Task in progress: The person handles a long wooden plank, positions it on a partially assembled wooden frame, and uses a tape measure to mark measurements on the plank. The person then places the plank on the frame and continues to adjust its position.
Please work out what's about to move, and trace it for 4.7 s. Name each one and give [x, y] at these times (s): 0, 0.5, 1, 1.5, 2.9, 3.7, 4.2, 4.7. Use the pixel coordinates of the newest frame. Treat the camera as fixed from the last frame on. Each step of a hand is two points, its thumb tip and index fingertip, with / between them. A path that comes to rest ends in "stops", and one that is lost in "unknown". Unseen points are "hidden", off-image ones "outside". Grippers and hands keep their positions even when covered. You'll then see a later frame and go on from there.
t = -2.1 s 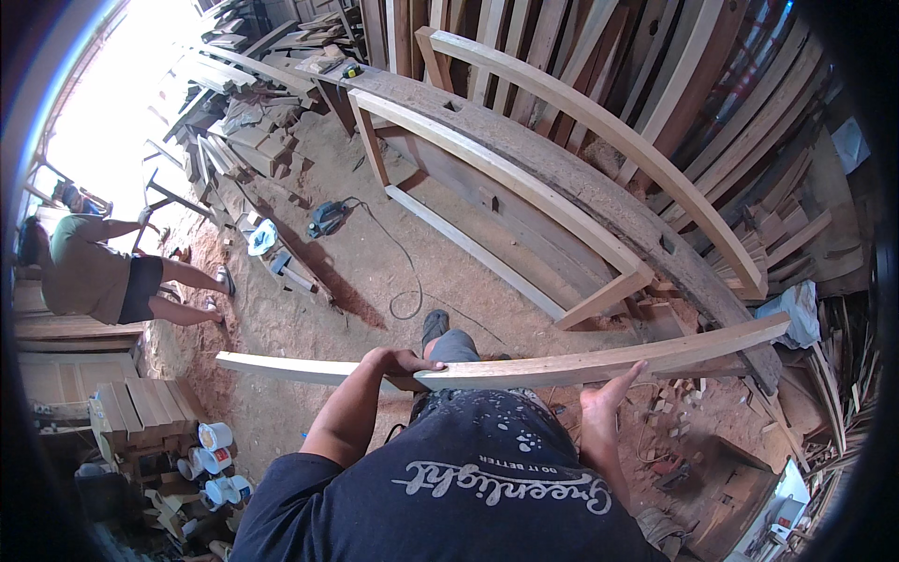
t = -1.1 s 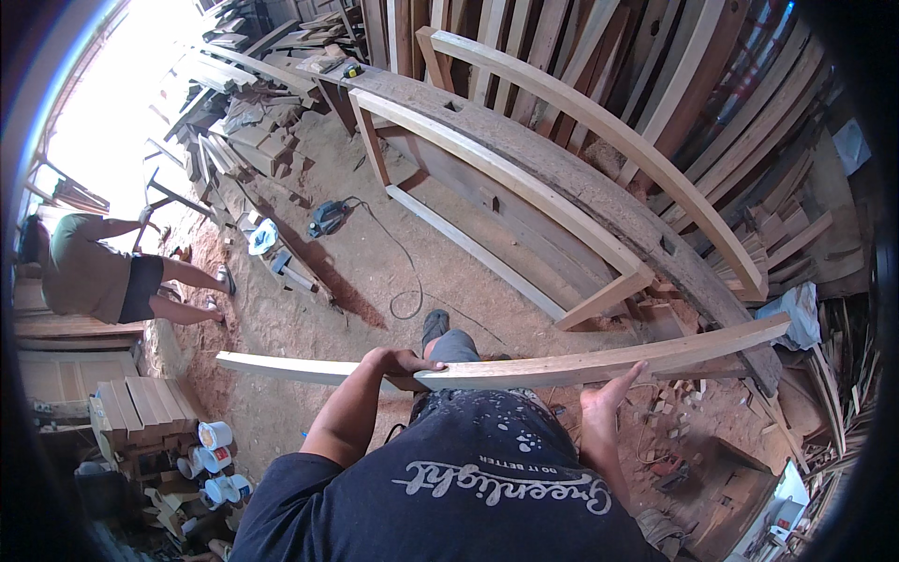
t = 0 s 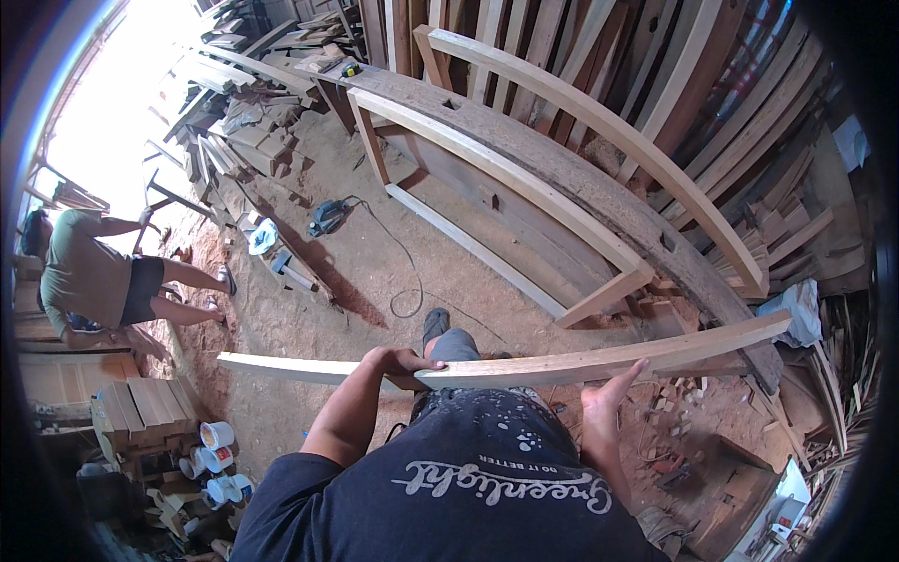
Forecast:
long wooden plank: [501, 372] [501, 372] [501, 372] [503, 372] [473, 376] [486, 378] [493, 375] [563, 353]
left hand: [441, 366]/[422, 377] [442, 366]/[422, 377] [441, 367]/[422, 379] [446, 365]/[428, 385] [447, 370]/[427, 370] [450, 368]/[431, 377] [453, 366]/[440, 367] [526, 342]/[491, 327]

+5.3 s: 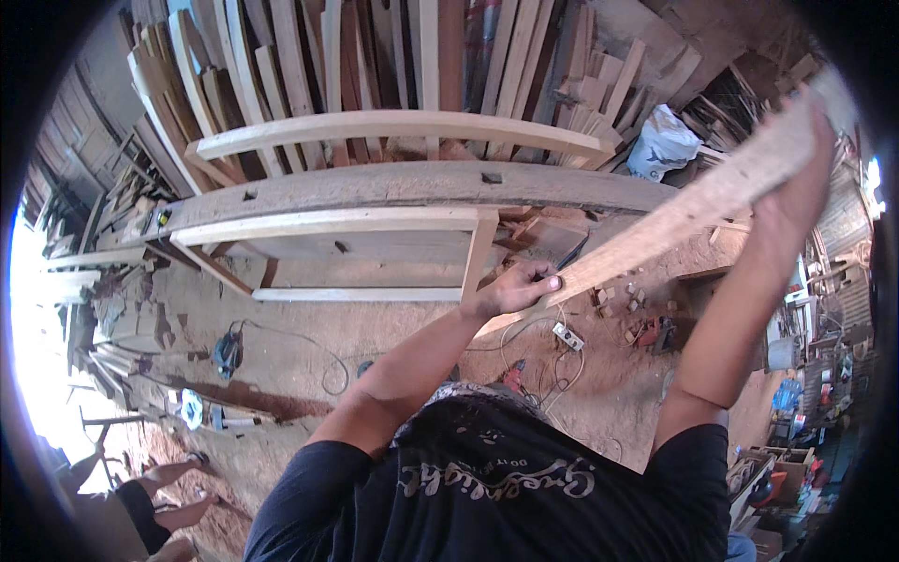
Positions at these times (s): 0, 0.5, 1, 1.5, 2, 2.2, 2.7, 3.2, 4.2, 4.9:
long wooden plank: [646, 239] [611, 111] [581, 72] [563, 38] stops
left hand: [563, 284]/[559, 284] [357, 383]/[349, 390] [350, 435]/[355, 448] [266, 391]/[269, 397] [288, 336]/[291, 357] [265, 302]/[273, 327] [209, 221]/[213, 232] [224, 186]/[223, 186] [229, 193]/[228, 196] [230, 199]/[227, 201]
right hand: [814, 105]/[797, 90] [610, 46]/[644, 59] [567, 38]/[614, 53] [483, 116]/[510, 107] [360, 314]/[373, 312] [353, 281]/[365, 276] [324, 264]/[337, 265] [238, 234]/[254, 232] [251, 41]/[259, 44] [290, 25]/[318, 11]

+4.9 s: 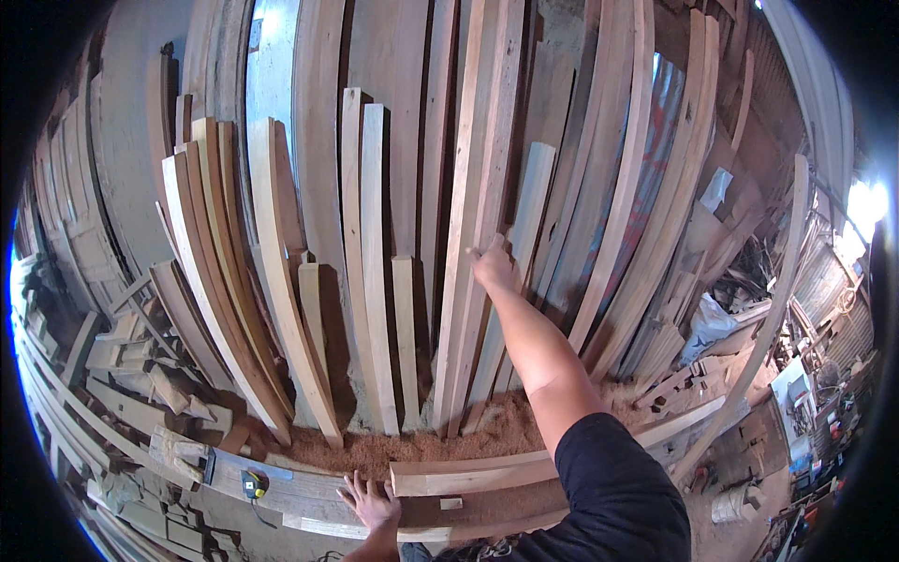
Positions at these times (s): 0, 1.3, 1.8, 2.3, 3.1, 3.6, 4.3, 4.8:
long wooden plank: [773, 316] [773, 316] [773, 316] [773, 316] [777, 403] [778, 475] outside outside
rectangular wooden frame: [457, 532] [457, 532] [457, 532] [457, 532] [457, 532] [457, 532] [457, 532] [483, 497]
left hand: [389, 486]/[373, 480] [383, 483]/[369, 474] [374, 493]/[366, 486] [429, 540]/[428, 537] outside outside outside outside
right hand: [468, 250]/[500, 238] [492, 413]/[484, 401] [499, 560]/[501, 550] [569, 550]/[570, 540] [708, 420]/[718, 414] [717, 494]/[724, 470] unknown

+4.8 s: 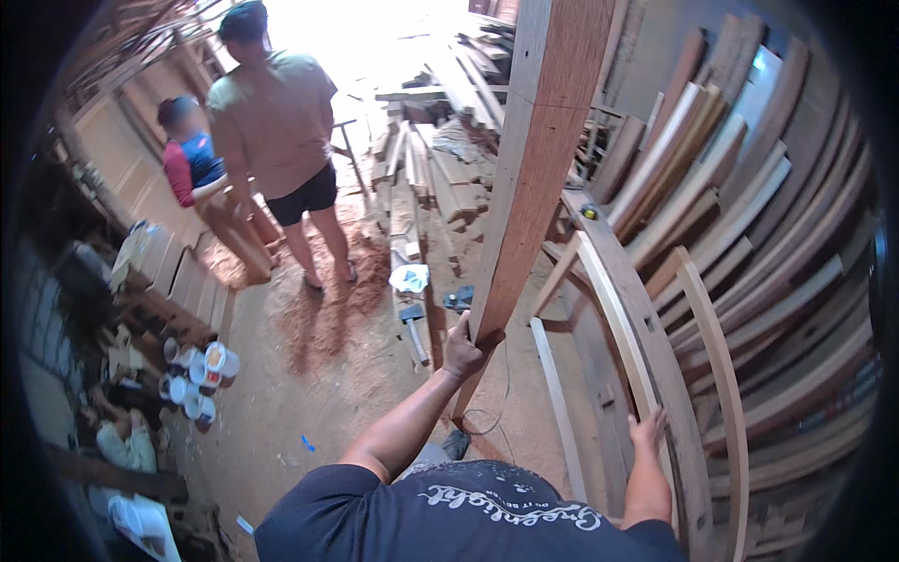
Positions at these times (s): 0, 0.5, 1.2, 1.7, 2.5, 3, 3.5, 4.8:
long wooden plank: [511, 253] [465, 259] [471, 286] [485, 279] [459, 309] [561, 415] [649, 498] [623, 527]
rectangular wooden frame: [635, 372] [625, 387] [590, 400] [591, 430] [458, 532] outside outside outside
left hand: [503, 333]/[486, 316] [475, 320]/[464, 306] [475, 337]/[457, 314] [489, 329]/[470, 313] [481, 328]/[477, 322] [568, 478]/[570, 447] [649, 535]/[657, 513] outside/[618, 550]
right hand: [629, 419]/[660, 406] [621, 432]/[650, 421] [572, 418]/[580, 408] [565, 469]/[572, 455] outside outside outside outside

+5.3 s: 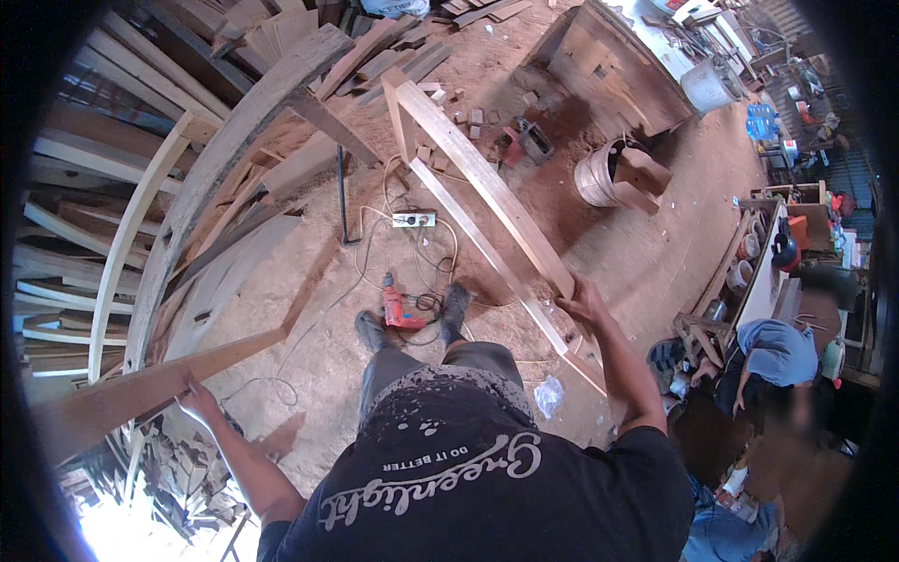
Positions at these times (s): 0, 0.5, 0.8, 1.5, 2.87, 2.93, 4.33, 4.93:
long wooden plank: [169, 379] [173, 346] [159, 309] [211, 202] [217, 543] [225, 551] outside outside
rectangular wooden frame: [527, 232] [529, 231] [539, 248] [558, 275] [441, 210] [413, 228] [261, 512] [222, 483]
left hand: [185, 367]/[178, 373] [196, 338]/[183, 344] [195, 311]/[182, 310] [241, 241]/[226, 237] [216, 529]/[219, 537] [222, 538]/[225, 547] outside outside
right hand: [556, 300]/[559, 270] [542, 277]/[553, 248] [545, 281]/[556, 250] [543, 280]/[573, 262] [599, 347]/[600, 293] [588, 361]/[584, 302] [255, 503]/[260, 511] [221, 481]/[228, 488]

